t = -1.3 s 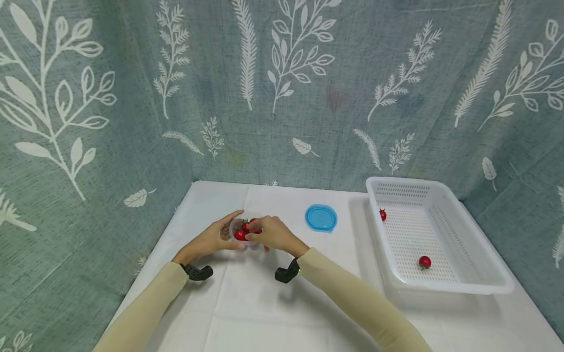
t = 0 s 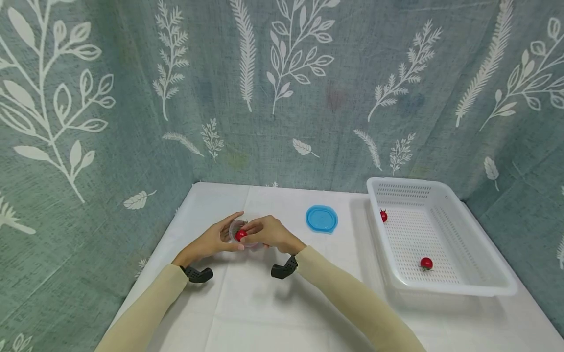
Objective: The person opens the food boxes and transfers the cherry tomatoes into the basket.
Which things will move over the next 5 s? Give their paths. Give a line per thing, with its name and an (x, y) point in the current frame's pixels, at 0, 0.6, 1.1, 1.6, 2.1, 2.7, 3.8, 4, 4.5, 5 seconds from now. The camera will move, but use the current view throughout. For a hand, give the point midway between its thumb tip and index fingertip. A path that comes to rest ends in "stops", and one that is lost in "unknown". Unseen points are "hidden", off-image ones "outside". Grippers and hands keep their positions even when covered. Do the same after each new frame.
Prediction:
red cherry tomato: hidden (250, 226) (269, 213) (281, 207) (299, 204) (334, 201) (392, 203) (396, 205) (406, 208) (409, 211)
right hand: (231, 235) (239, 226) (257, 215) (269, 209) (286, 205) (320, 201) (376, 201) (381, 204) (392, 207) (396, 211)

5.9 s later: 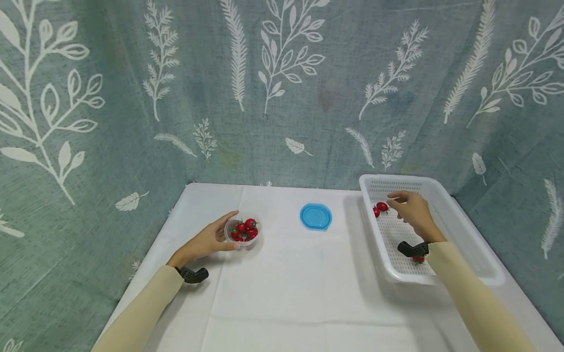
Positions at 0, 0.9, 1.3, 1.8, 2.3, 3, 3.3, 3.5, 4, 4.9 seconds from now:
red cherry tomato: (250, 224) (250, 224) (250, 224) (250, 224) (250, 224) (244, 229) (242, 232) stops
right hand: (377, 198) (327, 197) (304, 199) (276, 207) (249, 219) (235, 231) (233, 233) stops

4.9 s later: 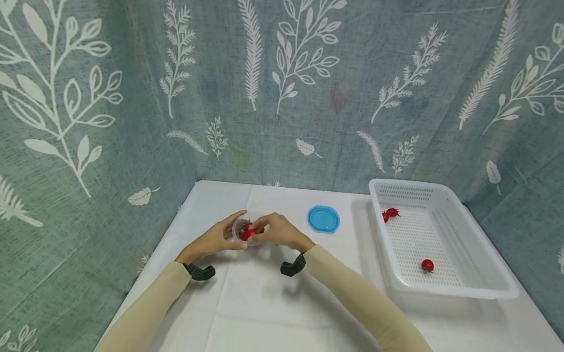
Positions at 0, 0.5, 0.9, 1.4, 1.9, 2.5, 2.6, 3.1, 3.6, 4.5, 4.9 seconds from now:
red cherry tomato: (251, 234) (262, 226) (280, 211) (301, 207) (330, 204) (361, 206) (367, 206) (392, 207) (407, 212) (417, 221) (418, 235)
right hand: (239, 235) (250, 226) (266, 214) (287, 209) (316, 207) (347, 207) (353, 205) (377, 208) (391, 212) (407, 220) (404, 214)

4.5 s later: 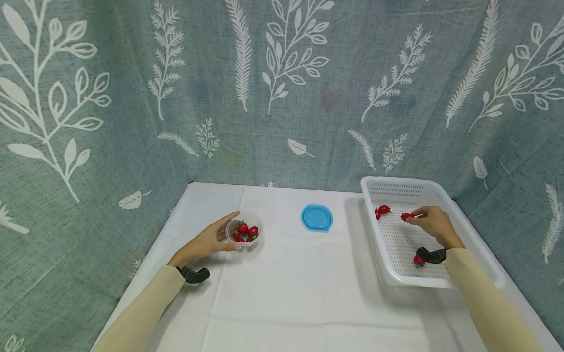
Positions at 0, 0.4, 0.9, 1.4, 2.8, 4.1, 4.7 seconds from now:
red cherry tomato: (407, 217) (409, 232) stops
right hand: (398, 217) (395, 211) (372, 202) (342, 200) (265, 221) (238, 236) (238, 240)

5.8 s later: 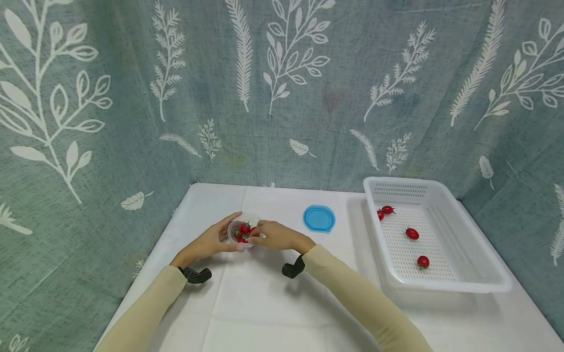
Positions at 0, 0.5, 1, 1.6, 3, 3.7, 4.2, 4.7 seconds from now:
red cherry tomato: hidden hidden (253, 237) (259, 229) (332, 202) (369, 198) (393, 204) (404, 215)
right hand: (239, 241) (237, 241) (239, 240) (245, 230) (317, 204) (353, 200) (378, 205) (388, 216)

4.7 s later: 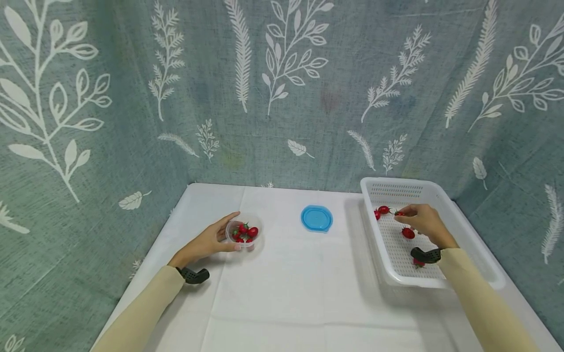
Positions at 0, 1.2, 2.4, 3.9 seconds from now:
red cherry tomato: (400, 214) (398, 236) stops
right hand: (384, 216) (358, 207) (301, 209) (238, 236)

